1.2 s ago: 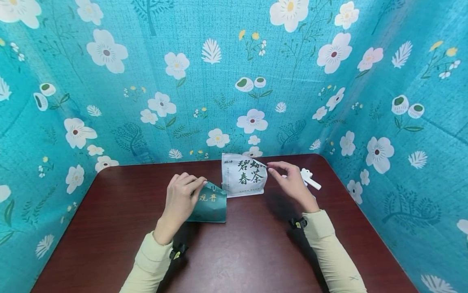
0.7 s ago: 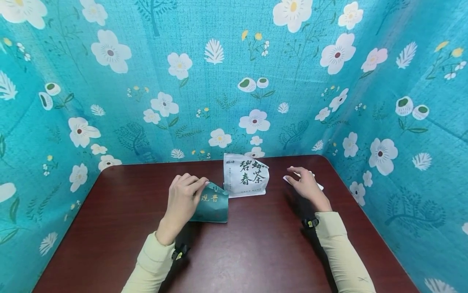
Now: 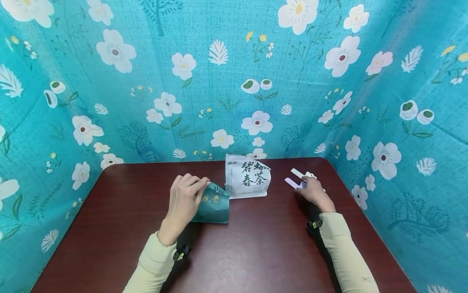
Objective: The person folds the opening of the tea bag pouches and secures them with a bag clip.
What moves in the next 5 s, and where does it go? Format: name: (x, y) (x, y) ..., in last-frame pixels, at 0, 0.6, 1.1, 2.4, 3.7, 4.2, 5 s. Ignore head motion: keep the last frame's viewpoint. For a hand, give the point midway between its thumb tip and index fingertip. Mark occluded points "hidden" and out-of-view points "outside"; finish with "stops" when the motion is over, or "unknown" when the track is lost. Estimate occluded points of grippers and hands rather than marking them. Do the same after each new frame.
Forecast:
purple bag clip: (299, 187) (298, 189) (298, 193) (277, 193) (235, 191) stops
right hand: (303, 184) (305, 186) (305, 188) (282, 189) (243, 191) stops

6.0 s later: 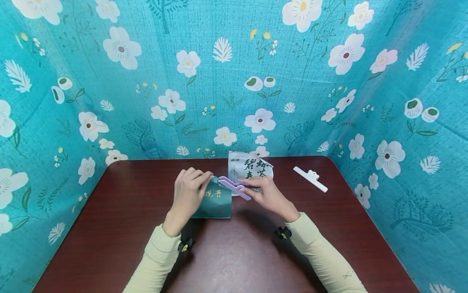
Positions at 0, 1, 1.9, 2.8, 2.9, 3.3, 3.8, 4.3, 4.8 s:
purple bag clip: (235, 187) (230, 186) (229, 185) (226, 184) (226, 184) (224, 182) (222, 182) stops
left hand: (217, 176) (217, 177) (215, 177) (212, 173) (211, 174) (210, 173) (207, 175) stops
right hand: (243, 187) (235, 185) (234, 183) (231, 181) (231, 181) (230, 180) stops

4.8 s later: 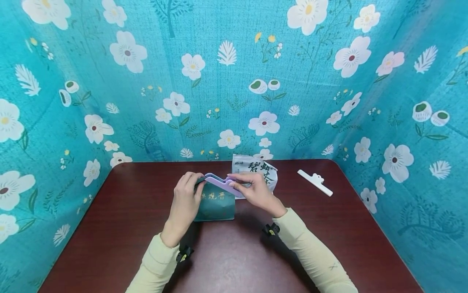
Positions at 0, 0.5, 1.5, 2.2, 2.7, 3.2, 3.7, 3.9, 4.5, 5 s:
green tea pouch: (214, 201) (214, 201) (214, 201) (212, 201) (211, 202) (209, 203) (205, 192) (204, 186) (203, 179) (204, 180)
purple bag clip: (224, 184) (225, 184) (222, 183) (216, 183) (210, 186) (209, 188) (205, 172) (204, 164) (207, 156) (218, 163)
left hand: (209, 180) (210, 180) (209, 178) (209, 181) (209, 181) (207, 182) (200, 170) (198, 164) (199, 158) (205, 160)
right hand: (231, 182) (233, 182) (230, 180) (217, 183) (214, 183) (213, 184) (206, 173) (204, 166) (205, 160) (215, 157)

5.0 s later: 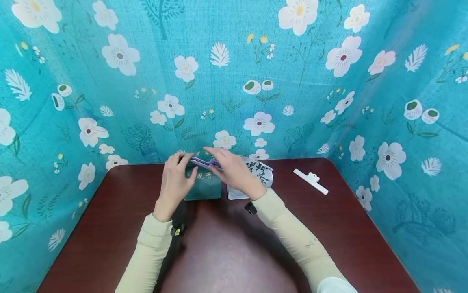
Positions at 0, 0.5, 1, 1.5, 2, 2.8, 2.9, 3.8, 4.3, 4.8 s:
white tea pouch with calligraphy: (250, 177) (250, 177) (250, 178) (250, 180) (250, 189) (233, 204) stops
left hand: (199, 161) (228, 160) (245, 158) (244, 164) (250, 168) (228, 185) (229, 185) (232, 184) (248, 186) (248, 184)
right hand: (210, 159) (239, 159) (252, 161) (256, 165) (260, 170) (236, 187) (236, 187) (249, 189) (252, 188) (258, 190)

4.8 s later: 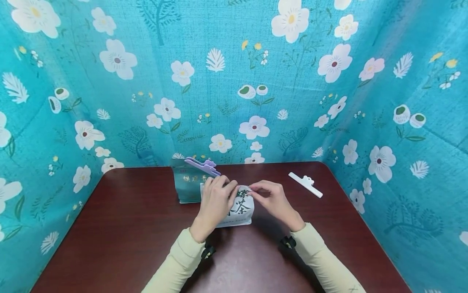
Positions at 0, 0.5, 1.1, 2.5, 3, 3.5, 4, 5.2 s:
left hand: (242, 186) (248, 186) (249, 186) (230, 187) (229, 185) (229, 184) (234, 186) (232, 187)
right hand: (252, 192) (254, 191) (249, 191) (251, 190) (250, 193) (247, 199) (246, 200) (242, 199)

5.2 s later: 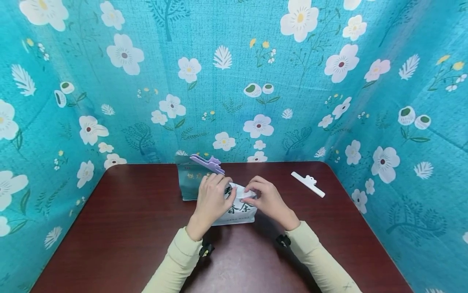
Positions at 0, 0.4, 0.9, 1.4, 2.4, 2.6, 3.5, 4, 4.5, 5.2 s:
right hand: (247, 197) (245, 195) (245, 199) (245, 199) (246, 198) (245, 196) (242, 191) (240, 192) (239, 190) (244, 193)

